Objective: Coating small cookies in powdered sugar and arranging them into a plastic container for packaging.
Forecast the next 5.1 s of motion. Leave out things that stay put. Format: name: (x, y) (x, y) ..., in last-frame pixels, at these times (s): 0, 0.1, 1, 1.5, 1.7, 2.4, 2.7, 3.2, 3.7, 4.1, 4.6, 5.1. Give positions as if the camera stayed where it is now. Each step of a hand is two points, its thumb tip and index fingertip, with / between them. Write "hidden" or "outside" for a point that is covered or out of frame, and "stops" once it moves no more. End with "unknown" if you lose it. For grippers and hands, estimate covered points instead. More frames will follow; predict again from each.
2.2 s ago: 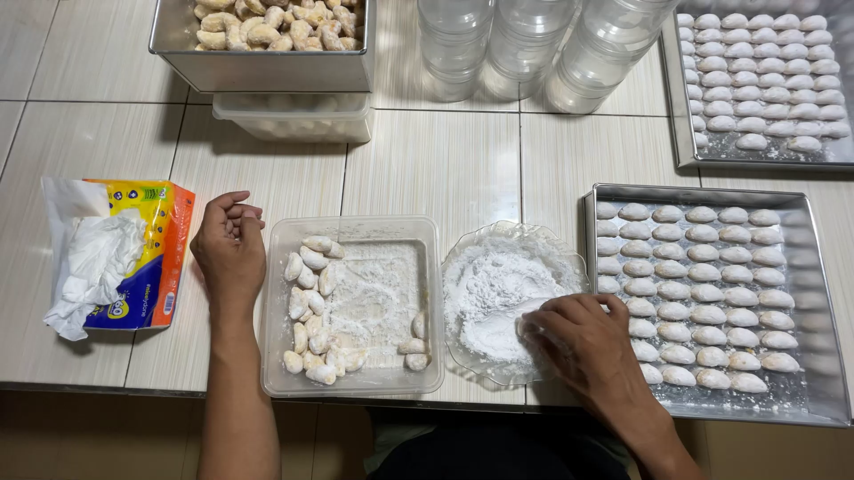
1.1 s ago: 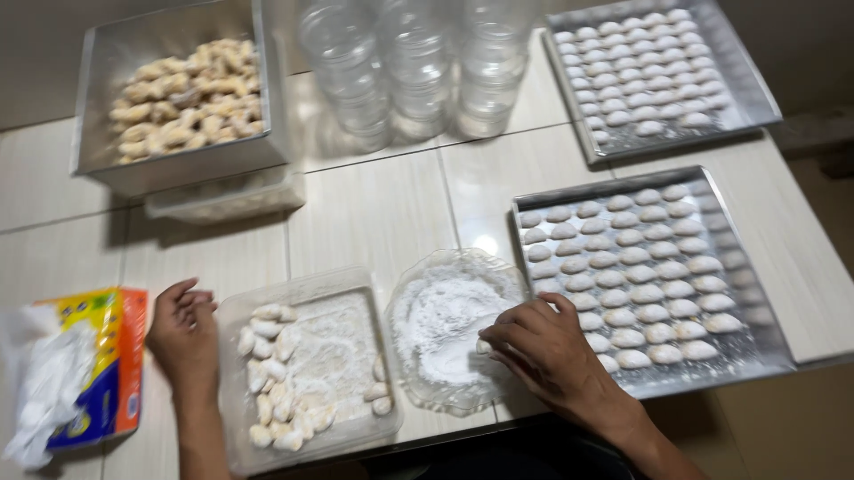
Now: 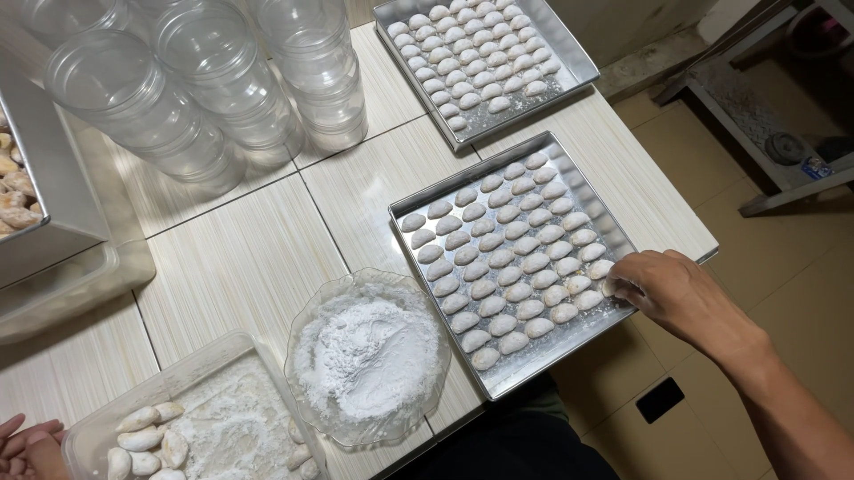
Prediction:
square clear plastic container of cookies: (200, 427) (200, 427) (200, 427) (200, 427) (200, 427) (200, 427) (200, 427) (200, 427) (203, 466) (101, 468) (73, 464) (73, 464)
left hand: (36, 437)/(21, 417) (40, 438)/(25, 416) (33, 443)/(29, 421) (34, 439)/(29, 416) (33, 441)/(28, 415) (8, 453)/(7, 431) outside outside outside outside outside/(303, 475) (385, 450)/(361, 413)
right hand: (618, 291)/(618, 293) (615, 291)/(618, 292) (550, 273)/(535, 256) (529, 246)/(542, 248) (542, 251)/(533, 240) (553, 260)/(541, 263) (549, 256)/(529, 237) (519, 252)/(512, 264) (309, 449)/(324, 425) (209, 417)/(254, 400) (263, 309)/(274, 304) (349, 285)/(355, 291)

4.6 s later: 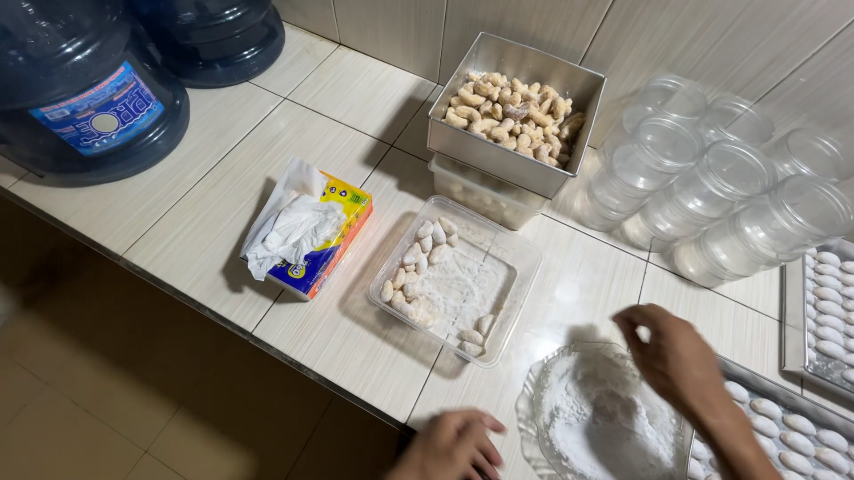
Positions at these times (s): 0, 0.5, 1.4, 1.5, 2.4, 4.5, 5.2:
glass bowl of powdered sugar: (600, 416) (605, 425) (485, 286) (472, 278) (459, 275) stops
left hand: (485, 424)/(502, 434) outside/(536, 444) (382, 313)/(402, 290) (381, 296)/(396, 280) (400, 292)/(385, 263) outside/(689, 424) (726, 477)/(688, 417)
right hand: (616, 323)/(613, 326) (663, 369)/(653, 375) (561, 255)/(555, 271) (544, 248)/(539, 265) (528, 259)/(524, 264) unknown

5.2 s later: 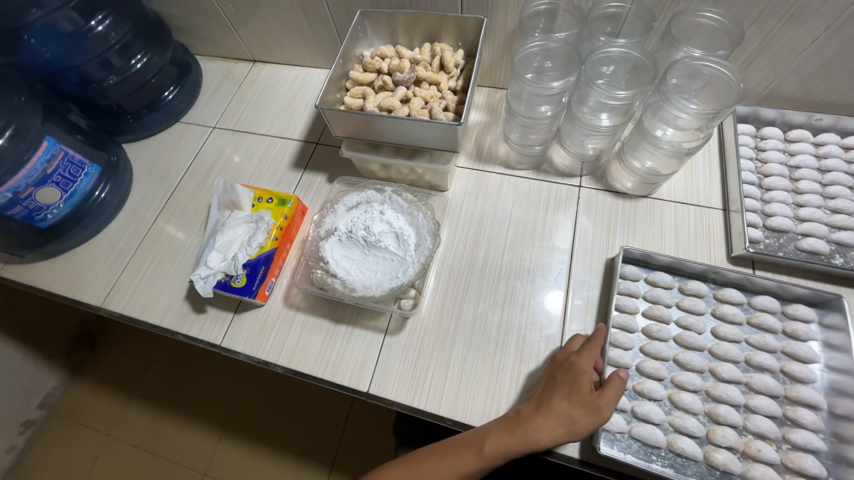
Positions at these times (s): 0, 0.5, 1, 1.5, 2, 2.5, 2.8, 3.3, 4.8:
metal tray of sugar-coated cookies: (727, 371) (727, 371) (585, 327) (586, 335) (599, 341) stops
clear round plastic jar: (694, 97) (694, 97) (694, 97) (694, 97) (694, 97) (694, 97) (699, 103) (622, 235) (569, 389)
clear round jar lid: (702, 83) (702, 83) (702, 83) (702, 83) (702, 83) (702, 83) (710, 88) (627, 227) (580, 386)
left hand: (625, 372)/(603, 326) (547, 345)/(530, 305) (487, 311)/(483, 287) (507, 265)/(499, 234) (554, 234)/(545, 195) (725, 134)/(720, 37) (731, 126)/(724, 37) (642, 268)/(616, 169) (584, 402)/(591, 390)

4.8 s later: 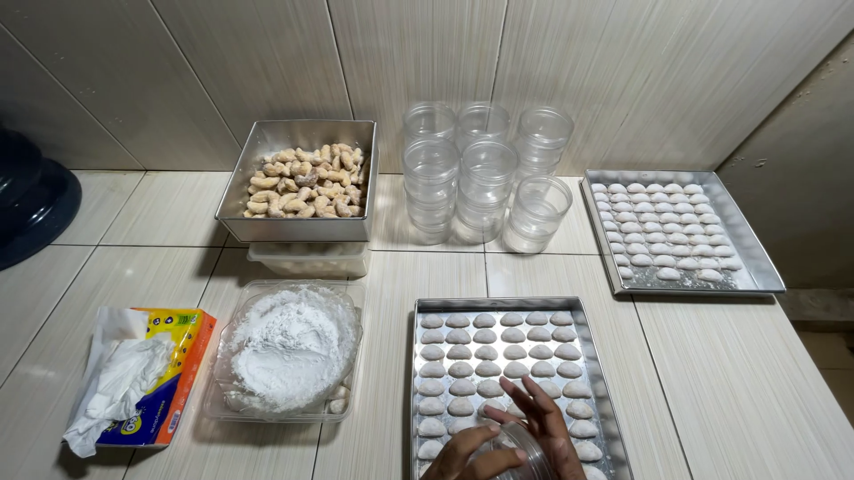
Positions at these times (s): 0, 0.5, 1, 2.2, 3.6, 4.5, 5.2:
clear round plastic jar: (507, 456) (543, 457) (528, 471) (481, 417) (445, 304) (444, 291) (476, 334)
clear round jar lid: (515, 451) (561, 451) (589, 473) hidden (710, 413) stops
sugar-coated crescent cookie: (431, 321) (431, 321) (431, 321) (431, 321) hidden (493, 281) (450, 297)
left hand: (520, 468)/(523, 454) (552, 465)/(535, 424) (506, 461)/(521, 454) (495, 462)/(466, 376) (388, 296)/(445, 267) (398, 283)/(446, 266) (451, 298)/(491, 321)
right hand: (564, 438)/(526, 380) (606, 468)/(620, 370) (645, 471)/(613, 392) (683, 400)/(721, 345) (471, 337)/(458, 319) (515, 295)/(507, 275) (459, 331)/(466, 337)

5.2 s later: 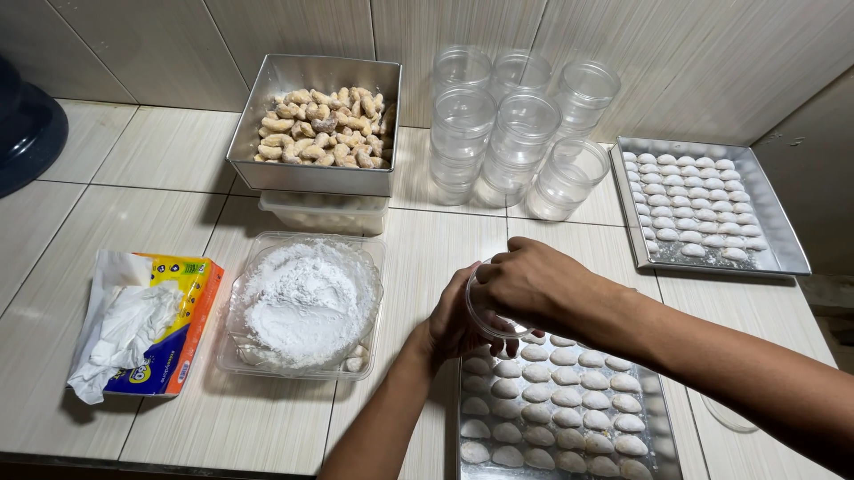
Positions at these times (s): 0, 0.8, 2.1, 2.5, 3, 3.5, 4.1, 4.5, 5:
clear round plastic jar: (499, 301) (456, 255) (467, 257) (499, 282) (502, 289) (464, 261) (463, 256) (453, 255) (471, 261)
sugar-coated crescent cookie: (490, 263) (441, 275) (453, 278) (455, 280) (456, 284) (458, 287) (460, 284) (453, 281) (468, 289)
sugar-coated crescent cookie: (478, 312) (478, 312) (544, 252) (511, 256) (475, 261) (441, 266) (441, 265) (434, 265) (448, 271)
sugar-coated crescent cookie: (478, 328) (478, 328) (478, 328) (478, 328) (478, 328) (478, 328) (483, 305) (488, 286) (495, 256)
left hand: (479, 263)/(519, 289) (415, 250)/(458, 227) (422, 244)/(470, 230) (460, 254)/(508, 255) (468, 260)/(510, 271) (427, 249)/(471, 230) (425, 251)/(466, 227) (412, 248)/(458, 226) (427, 249)/(475, 234)
right hand: (491, 298)/(498, 304) (493, 322)/(489, 305) (553, 272)/(547, 250) (523, 281)/(519, 271) (509, 289)/(506, 288) (562, 284)/(555, 263) (494, 333)/(486, 321) (492, 325)/(489, 312) (511, 267)/(508, 246)

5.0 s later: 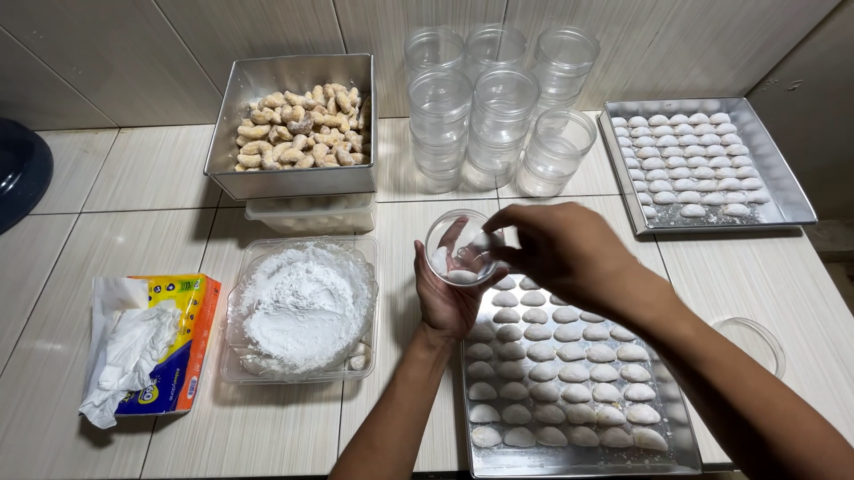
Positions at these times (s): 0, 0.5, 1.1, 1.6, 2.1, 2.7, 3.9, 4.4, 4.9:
clear round plastic jar: (462, 248) (471, 252) (463, 251) (441, 245) (444, 239) (455, 240) (472, 245) (442, 239) (444, 237)
sugar-coated crescent cookie: (479, 241) (464, 240) (447, 239) (434, 234) (429, 236) (429, 243) hidden (421, 250) hidden
sugar-coated crescent cookie: (480, 332) (480, 332) (480, 332) (480, 332) (477, 332) (544, 245) hidden (433, 227) (435, 231)
left hand: (415, 241)/(463, 220) (432, 249)/(468, 231) (418, 243)/(459, 227) (405, 243)/(452, 217) (411, 240)/(459, 214) (408, 241)/(450, 213) (436, 242)/(464, 225) (410, 247)/(443, 216) (416, 250)/(446, 217)
right hand: (498, 250)/(493, 229) (478, 256)/(466, 238) (479, 253)/(471, 239) (505, 332)/(497, 318) (494, 337)/(492, 329) (553, 265)/(548, 247) (480, 237)/(473, 231) (528, 257)/(525, 239) (491, 355)/(487, 341)

